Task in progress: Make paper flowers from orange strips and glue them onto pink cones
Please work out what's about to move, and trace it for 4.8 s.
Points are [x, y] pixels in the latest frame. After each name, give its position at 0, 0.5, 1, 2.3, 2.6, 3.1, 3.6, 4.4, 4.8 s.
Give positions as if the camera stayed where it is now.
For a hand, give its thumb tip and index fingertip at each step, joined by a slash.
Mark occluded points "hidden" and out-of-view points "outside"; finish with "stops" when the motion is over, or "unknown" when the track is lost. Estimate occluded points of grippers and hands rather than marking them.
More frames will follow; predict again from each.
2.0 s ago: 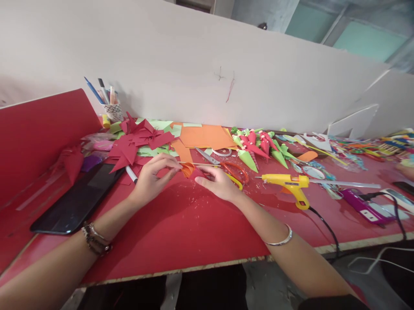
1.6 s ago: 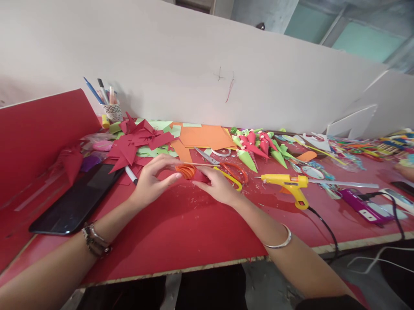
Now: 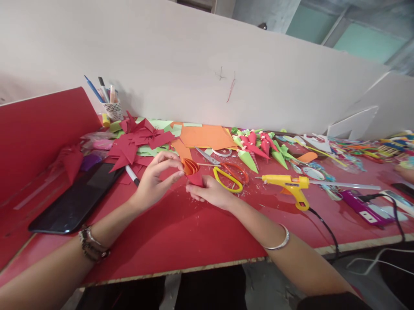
red paper cone with orange swirl top: [193, 175] [193, 177] [194, 175] [186, 177] [186, 177] [179, 176] [179, 174] [181, 178] [176, 185]
left hand: [182, 172]/[183, 172] [182, 174]/[184, 172] [182, 174]/[182, 170] [184, 183]/[193, 172] [183, 182]/[190, 175] [180, 181]/[185, 174] [179, 177]/[179, 172] [185, 188]/[189, 178] [184, 195]/[181, 194]
right hand: [187, 188]/[197, 197] [188, 191]/[192, 200] [187, 187]/[193, 194] [195, 189]/[196, 168] [196, 185]/[195, 181] [200, 177]/[197, 176] [200, 176]/[197, 177] [201, 175]/[197, 175] [195, 186]/[190, 187]

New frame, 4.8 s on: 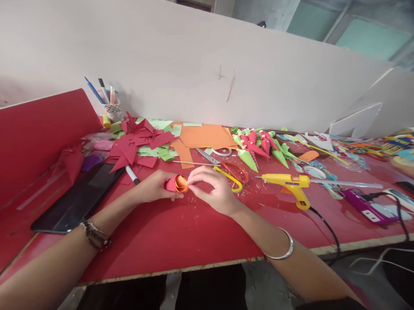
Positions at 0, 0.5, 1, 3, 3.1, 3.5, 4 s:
red paper cone with orange swirl top: [175, 184] [175, 181] [176, 180] [180, 197] [179, 199] [186, 182] [187, 171]
left hand: [183, 195]/[181, 193] [180, 186]/[175, 183] [183, 187]/[178, 179] unknown
right hand: [193, 186]/[189, 186] [194, 183]/[192, 184] [193, 185]/[186, 177] [179, 205]/[174, 190] [179, 205]/[174, 192] [183, 193]/[182, 190] [186, 185]/[181, 185]

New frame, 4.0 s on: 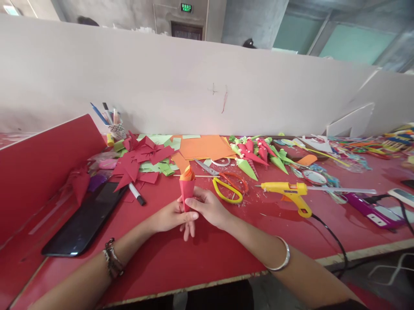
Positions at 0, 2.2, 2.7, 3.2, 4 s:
red paper cone with orange swirl top: [187, 188] [181, 186] [182, 186] [180, 186] [168, 192]
bunch of red paper cones: [80, 183] [75, 178] [72, 166] [66, 152] [72, 175]
left hand: [200, 215]/[195, 237] [80, 186]/[67, 181] unknown
right hand: [186, 202]/[182, 202] [197, 205]/[210, 209] [196, 206]/[210, 210] stops

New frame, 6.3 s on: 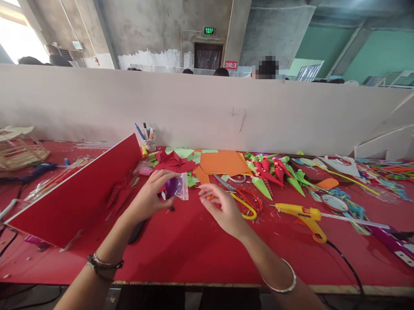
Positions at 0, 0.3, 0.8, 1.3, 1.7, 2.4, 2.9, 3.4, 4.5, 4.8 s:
small zip bag of purple clay: [175, 187] [186, 199] [193, 201] [195, 217] [198, 220] [191, 205] [199, 216] [193, 226] [195, 240] [196, 232]
left hand: [172, 193]/[180, 176] [182, 204]/[191, 188] [190, 210]/[190, 200] [197, 210]/[195, 221] [199, 214]/[195, 224] [201, 215]/[196, 227] [202, 221]/[199, 233] [201, 229]/[203, 240] [194, 227]/[192, 238] [190, 219]/[188, 232]
right hand: [203, 200]/[200, 189] [195, 201]/[194, 203] [198, 205]/[198, 212] [192, 220]/[197, 229] [197, 221]/[204, 230] [206, 219]/[199, 209] [201, 225]/[192, 220] [195, 240]/[190, 235] [197, 250]/[189, 239] [200, 242]/[196, 233]

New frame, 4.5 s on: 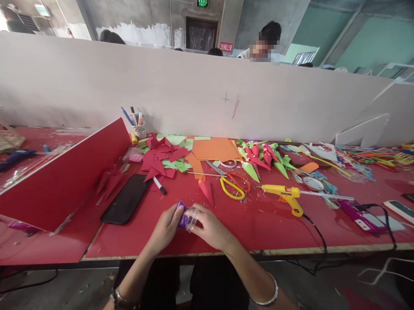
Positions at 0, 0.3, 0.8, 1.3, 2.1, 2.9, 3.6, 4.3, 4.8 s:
small zip bag of purple clay: [186, 218] [186, 211] [183, 206] [182, 207] [182, 207] [184, 207] [161, 205] stops
lump of purple clay: hidden hidden [205, 199] [203, 207] [201, 213] [203, 203] [200, 213] [198, 216] [193, 213]
left hand: [185, 207]/[183, 217] [181, 199]/[179, 212] [175, 198]/[173, 210] [174, 201]/[175, 214] [182, 209]/[185, 211] [181, 208]/[179, 215] [188, 214]/[191, 201] [191, 204]/[187, 222] [194, 217]/[197, 215]
right hand: [188, 227]/[180, 217] [190, 220]/[187, 212] [209, 204]/[205, 192] [199, 209]/[194, 203] [194, 215]/[188, 201] [208, 197]/[206, 198] [203, 211]/[200, 210] [193, 222]/[192, 209] [197, 218]/[188, 205]

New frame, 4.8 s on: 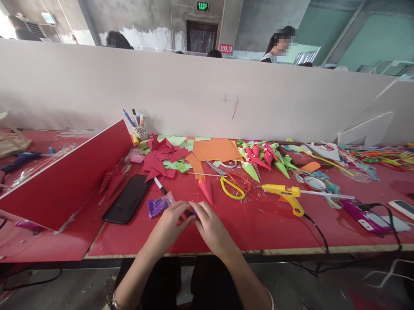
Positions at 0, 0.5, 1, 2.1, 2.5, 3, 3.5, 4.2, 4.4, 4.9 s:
lump of purple clay: [192, 213] [192, 212] [196, 207] [225, 200] [228, 205] [226, 211] [222, 205] [210, 191] [207, 195] [207, 198]
small zip bag of pink clay: [135, 155] [135, 155] [135, 155] [135, 155] [135, 155] [135, 155] [137, 150] [191, 192] [188, 195] [190, 191]
left hand: [194, 217]/[196, 214] [189, 210]/[189, 217] [190, 205]/[190, 207] [166, 192]/[171, 188] [167, 173]/[158, 179] [135, 145]/[138, 146] [143, 151]/[136, 155] [183, 182]/[185, 185] [184, 184]/[183, 188] [191, 195]/[189, 190]
right hand: [196, 218]/[187, 204] [196, 216]/[188, 214] [195, 214]/[194, 205] [223, 196]/[216, 197] [220, 202]/[218, 204] [218, 206]/[213, 216] [218, 202]/[211, 197] [200, 186]/[196, 189] [194, 193]/[192, 194] [195, 192]/[195, 200]

